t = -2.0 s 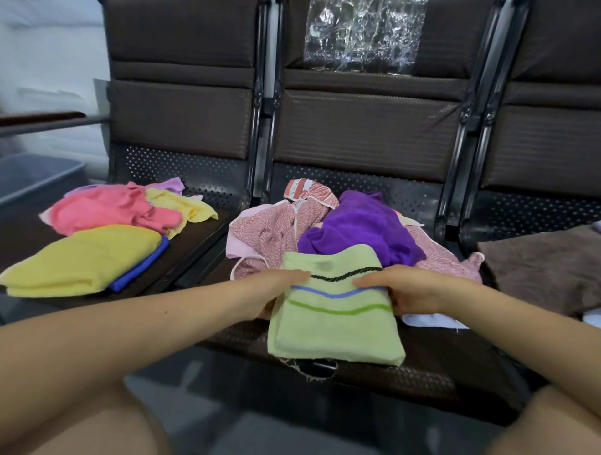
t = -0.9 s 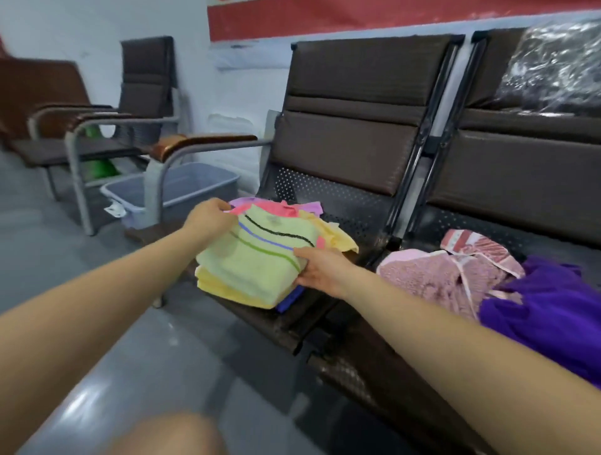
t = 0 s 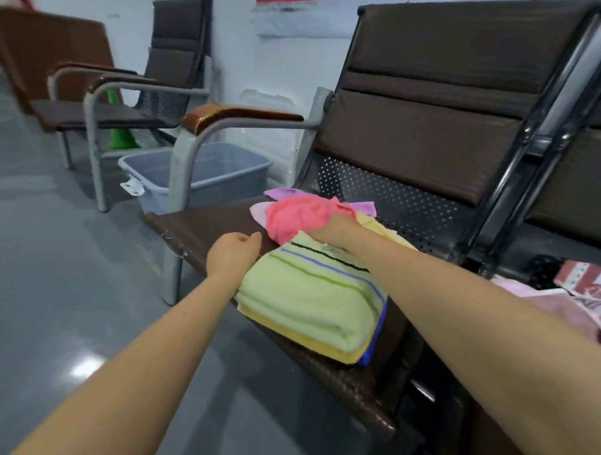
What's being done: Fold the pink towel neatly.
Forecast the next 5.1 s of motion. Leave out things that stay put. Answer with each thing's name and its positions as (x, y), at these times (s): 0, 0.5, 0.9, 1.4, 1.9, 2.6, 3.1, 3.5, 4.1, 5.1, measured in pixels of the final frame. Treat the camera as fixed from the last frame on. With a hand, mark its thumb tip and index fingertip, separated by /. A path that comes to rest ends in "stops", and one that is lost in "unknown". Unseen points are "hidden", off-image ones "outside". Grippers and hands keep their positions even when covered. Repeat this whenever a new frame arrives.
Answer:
coral pink towel: (302, 216) (359, 179) outside outside outside outside hidden outside outside outside
left hand: (253, 233)/(254, 254) (293, 181)/(300, 199) outside/(597, 8) outside outside outside unknown
right hand: (310, 223)/(323, 222) (437, 70)/(413, 84) unknown

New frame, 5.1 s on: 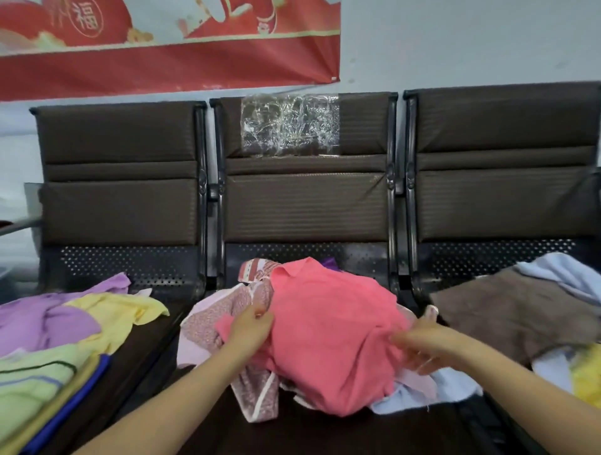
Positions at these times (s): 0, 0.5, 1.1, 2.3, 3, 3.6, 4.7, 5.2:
coral pink towel: (329, 333) (324, 334) (330, 300) (340, 316) (328, 333) (331, 325) (337, 321) (325, 325)
left hand: (271, 313)/(274, 319) (313, 358)/(304, 350) (260, 246)/(266, 234) (239, 292)/(258, 296) (272, 325)/(265, 320) (272, 322)/(270, 328) (310, 320)/(311, 331) (341, 385)/(333, 373)
right hand: (390, 341)/(405, 352) (367, 342)/(380, 341) (402, 263)/(387, 265) (420, 277)/(404, 285) (409, 335)/(422, 319) (355, 389)/(358, 387) (390, 282)/(380, 285) (388, 298)/(382, 303)

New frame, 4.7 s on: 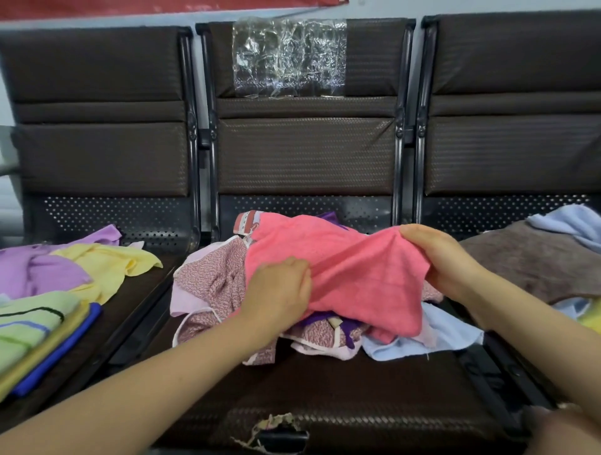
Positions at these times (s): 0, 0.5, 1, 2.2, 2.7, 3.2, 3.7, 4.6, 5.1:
coral pink towel: (338, 270) (325, 274) (326, 278) (324, 283) (321, 285) (326, 316) (321, 324) (327, 309) (326, 309)
left hand: (310, 267)/(310, 280) (341, 332)/(333, 321) (285, 265)/(296, 259) (267, 290)/(265, 294) (267, 260)/(271, 265) (276, 346)/(263, 360) (238, 260)/(234, 276) (271, 248)/(272, 252) (266, 248)/(268, 254)
right hand: (396, 231)/(385, 234) (393, 247)/(386, 253) (388, 261)/(388, 268) (384, 265)/(386, 269) (381, 264)/(374, 265) (397, 358)/(402, 372) (408, 277)/(416, 291) (353, 238)/(353, 243) (369, 249)/(373, 254)

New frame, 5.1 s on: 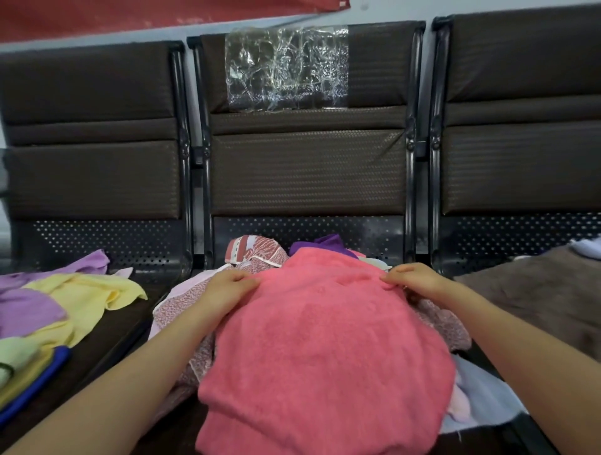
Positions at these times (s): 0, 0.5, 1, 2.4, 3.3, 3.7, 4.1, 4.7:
coral pink towel: (329, 355) (325, 353) (306, 314) (309, 399) (307, 407) (302, 407) (302, 416) (304, 423)
left hand: (259, 280)/(261, 288) (253, 279)/(258, 280) (152, 188)/(149, 195) (190, 269)/(193, 270) (241, 319)/(245, 312) outside outside outside
right hand: (380, 279)/(385, 286) (374, 251)/(376, 261) (407, 148)/(417, 163) (389, 261)/(403, 274) (394, 337)/(409, 358) (413, 397)/(424, 391) outside outside

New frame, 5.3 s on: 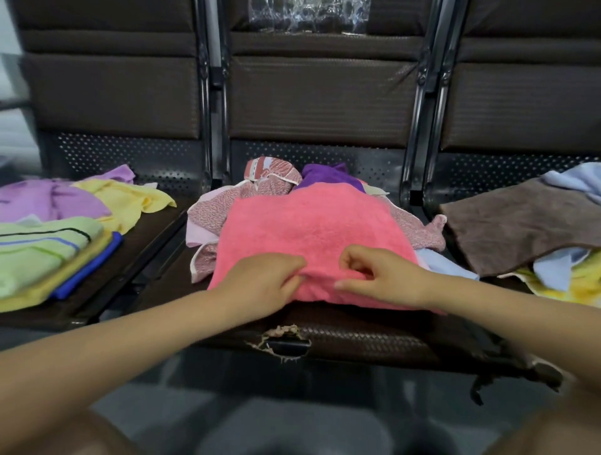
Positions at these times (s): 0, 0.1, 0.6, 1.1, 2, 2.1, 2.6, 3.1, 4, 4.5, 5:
coral pink towel: (315, 244) (317, 241) (316, 242) (323, 289) (321, 266) (321, 267) (320, 265) (332, 260) (295, 279) (299, 282) (291, 277)
left hand: (306, 274)/(298, 276) (301, 255)/(296, 256) (244, 253)/(219, 259) (232, 296)/(247, 298) (248, 230)/(240, 233) (246, 231)/(239, 230) (226, 246)/(220, 260) (252, 240)/(249, 247) (224, 256)/(234, 262) (259, 256)/(257, 256) (240, 239)/(250, 247)
right hand: (332, 284)/(346, 276) (332, 291)/(343, 282) (403, 237)/(410, 250) (402, 299)/(398, 315) (379, 233)/(394, 236) (377, 233)/(393, 234) (387, 260)/(394, 262) (406, 244)/(410, 246) (263, 257)/(254, 244) (333, 246)/(345, 259) (305, 247)/(314, 258)

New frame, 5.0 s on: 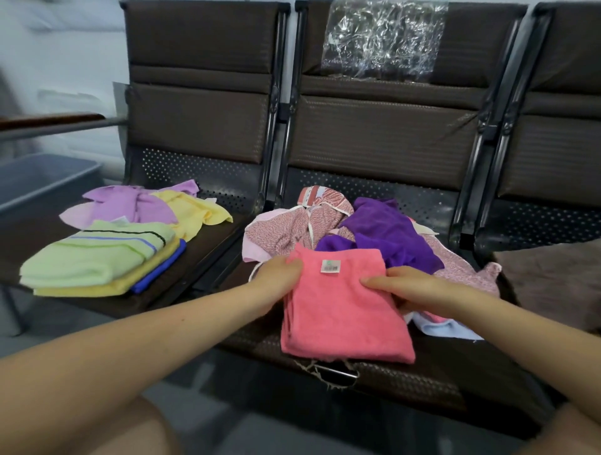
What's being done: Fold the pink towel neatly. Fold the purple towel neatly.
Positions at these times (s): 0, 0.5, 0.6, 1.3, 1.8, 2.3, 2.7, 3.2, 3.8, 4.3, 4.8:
coral pink towel: (343, 305) (318, 283) (293, 259) (112, 247) (81, 237) (62, 243) (63, 242) (63, 235) stops
light purple towel: (131, 205) (131, 205) (131, 205) (131, 205) (131, 205) (131, 205) (123, 198) (173, 136) (385, 278) (361, 295) (381, 282)
left hand: (297, 261)/(303, 270) (289, 248)/(300, 262) (263, 230)/(279, 244) (65, 232)/(56, 237) (12, 208)/(27, 216) (86, 220)/(76, 217) (71, 212)/(67, 216) (99, 140)/(114, 166) (317, 248)/(318, 254) (286, 265)/(289, 273) (307, 248)/(316, 244)
right hand: (359, 278)/(364, 290) (316, 245)/(307, 253) (293, 220)/(284, 231) (120, 234)/(144, 235) (114, 229)/(113, 231) (168, 200)/(162, 209) (121, 196)/(123, 199) (174, 56)/(154, 58) (429, 190)/(419, 191) (385, 273)/(381, 265) (373, 220)/(343, 226)

